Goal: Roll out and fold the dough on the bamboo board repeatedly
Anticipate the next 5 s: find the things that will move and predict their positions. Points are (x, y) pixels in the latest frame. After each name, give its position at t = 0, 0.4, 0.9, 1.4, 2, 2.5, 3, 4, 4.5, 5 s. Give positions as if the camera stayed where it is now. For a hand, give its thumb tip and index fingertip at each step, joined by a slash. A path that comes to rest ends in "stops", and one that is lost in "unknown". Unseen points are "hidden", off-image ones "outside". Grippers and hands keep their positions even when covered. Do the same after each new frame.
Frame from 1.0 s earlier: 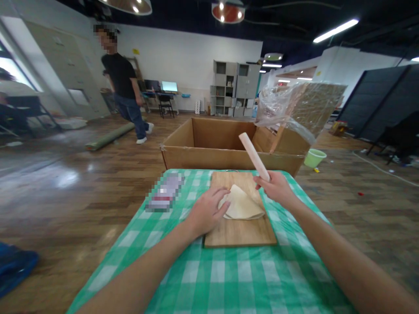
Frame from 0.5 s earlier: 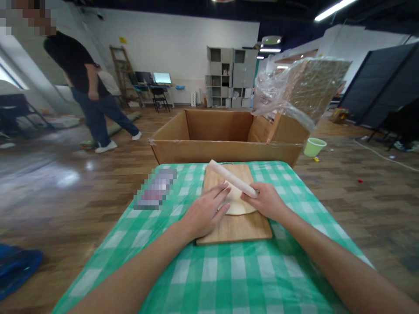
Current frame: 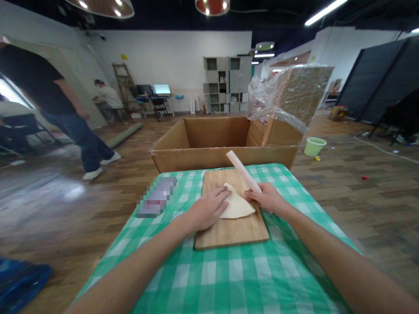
wooden rolling pin: (247, 176) (245, 179) (243, 180) (240, 168) (247, 173) (245, 178) (254, 175) (261, 201) (255, 196) (255, 196)
pale dough: (234, 203) (229, 208) (228, 208) (230, 210) (233, 212) (226, 217) (233, 201) (222, 203) (221, 212) (222, 209)
left hand: (229, 202)/(233, 192) (233, 194)/(227, 194) (230, 190)/(224, 195) (224, 214)/(223, 196) (243, 215)/(246, 194) (234, 201)/(228, 199) (226, 189)/(226, 185) (216, 180)/(220, 187) (219, 182)/(229, 186) (217, 182)/(222, 191)
right hand: (246, 193)/(251, 198) (246, 195)/(254, 199) (243, 197)/(248, 198) (241, 184)/(245, 187) (247, 189)/(252, 196) (244, 194)/(249, 199) (242, 188)/(249, 192) (256, 189)/(269, 207) (218, 184)/(214, 185) (224, 183)/(226, 193)

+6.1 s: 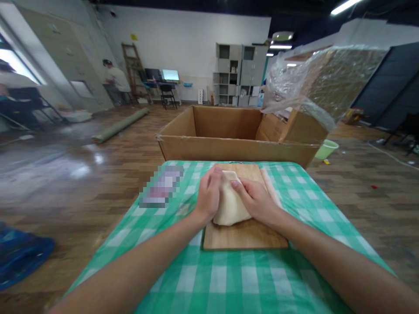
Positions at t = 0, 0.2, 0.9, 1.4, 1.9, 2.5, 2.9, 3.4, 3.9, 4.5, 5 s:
pale dough: (230, 200) (231, 203) (233, 210) (239, 208) (233, 202) (242, 197) (236, 198) (240, 194) (238, 203) (245, 192) (241, 210)
left hand: (222, 168)/(228, 175) (234, 173)/(233, 178) (232, 175)/(234, 188) (247, 188)/(241, 184) (233, 176)/(233, 181) (237, 180)/(238, 189) (238, 177)/(239, 189) (230, 173)/(233, 183) (234, 174)/(239, 188) (243, 182)/(243, 182) (238, 183)/(238, 198)
right hand: (232, 183)/(233, 197) (233, 183)/(233, 198) (232, 181)/(236, 189) (244, 173)/(243, 190) (236, 177)/(234, 187) (248, 168)/(245, 181) (240, 174)/(239, 178) (245, 170)/(252, 188) (238, 180)/(239, 195) (252, 169)/(247, 174) (243, 181)/(250, 195)

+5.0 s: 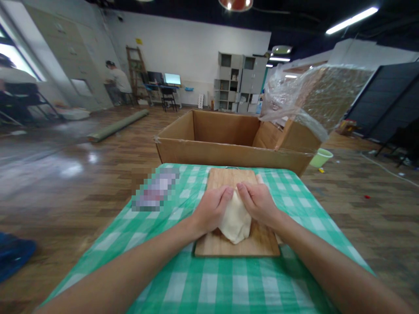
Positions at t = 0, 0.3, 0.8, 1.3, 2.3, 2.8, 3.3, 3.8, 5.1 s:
pale dough: (235, 216) (234, 218) (238, 216) (241, 196) (234, 205) (232, 203) (232, 207) (237, 195) (229, 214)
left hand: (233, 188)/(232, 204) (232, 190)/(233, 201) (236, 193)/(240, 201) (237, 188)/(239, 185) (234, 188)/(231, 191) (231, 186)/(231, 190) (234, 189)/(234, 194) (239, 194)/(236, 190) (224, 183)/(224, 181)
right hand: (238, 187)/(244, 201) (232, 190)/(234, 196) (236, 185)/(238, 196) (253, 169)/(254, 187) (237, 188)/(229, 186) (238, 179)/(233, 189) (234, 187)/(234, 194) (240, 180)/(240, 188) (230, 187)/(234, 194)

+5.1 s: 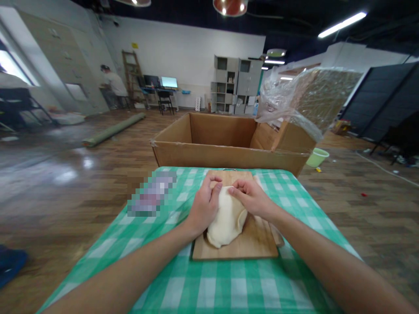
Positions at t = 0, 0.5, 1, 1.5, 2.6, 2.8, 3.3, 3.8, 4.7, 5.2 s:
pale dough: (227, 216) (225, 218) (223, 210) (225, 208) (223, 210) (224, 215) (228, 212) (231, 209) (235, 198) (232, 210)
left hand: (221, 185)/(221, 183) (227, 187)/(228, 192) (219, 183)/(219, 188) (226, 188)/(222, 185) (227, 192)/(228, 186) (228, 191)/(231, 190) (227, 195)/(231, 191) (231, 192)/(234, 188) (234, 190)/(234, 188) (239, 194)/(235, 200)
right hand: (227, 189)/(232, 196) (227, 193)/(228, 196) (232, 190)/(237, 202) (231, 195)/(233, 194) (228, 202)/(229, 194) (228, 200)/(234, 200) (229, 197)/(229, 192) (234, 189)/(238, 195) (246, 177)/(242, 191) (235, 183)/(234, 193)

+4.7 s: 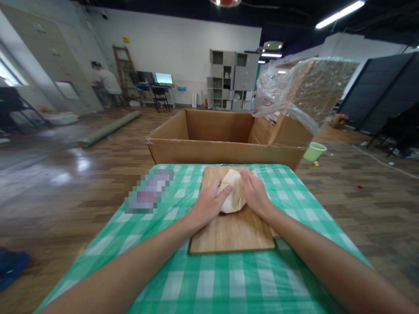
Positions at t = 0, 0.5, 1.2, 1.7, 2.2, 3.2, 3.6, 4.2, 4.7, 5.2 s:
pale dough: (232, 193) (229, 205) (233, 204) (230, 206) (229, 201) (226, 200) (225, 197) (225, 206) (223, 202) (228, 197)
left hand: (231, 185)/(231, 183) (235, 189)/(231, 194) (232, 188)/(231, 184) (229, 187)/(234, 186) (227, 185)/(229, 189) (229, 186)/(228, 186) (227, 184)/(232, 186) (226, 191)/(226, 184) (218, 182)/(219, 185) (217, 180)/(217, 187)
right hand: (243, 172)/(239, 185) (231, 177)/(231, 188) (227, 182)/(227, 187) (231, 179)/(229, 184) (234, 174)/(231, 180) (227, 180)/(225, 177) (229, 179)/(226, 179) (222, 190)/(219, 190) (219, 195)/(217, 185) (226, 180)/(223, 181)

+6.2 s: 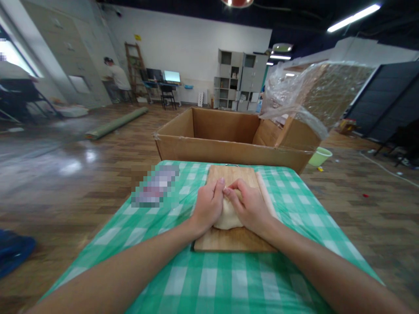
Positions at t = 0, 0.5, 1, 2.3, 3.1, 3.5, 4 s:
pale dough: (228, 209) (229, 210) (239, 197) (237, 211) (234, 207) (235, 196) (234, 205)
left hand: (222, 180)/(224, 196) (225, 179)/(222, 183) (229, 182)/(233, 188) (236, 190)/(233, 195) (236, 186)/(232, 191) (233, 192)/(232, 181) (236, 202)/(226, 205)
right hand: (226, 191)/(227, 193) (226, 187)/(231, 198) (246, 175)/(241, 186) (235, 181)/(238, 193) (235, 179)/(241, 198) (241, 178)/(243, 191) (238, 182)/(234, 181)

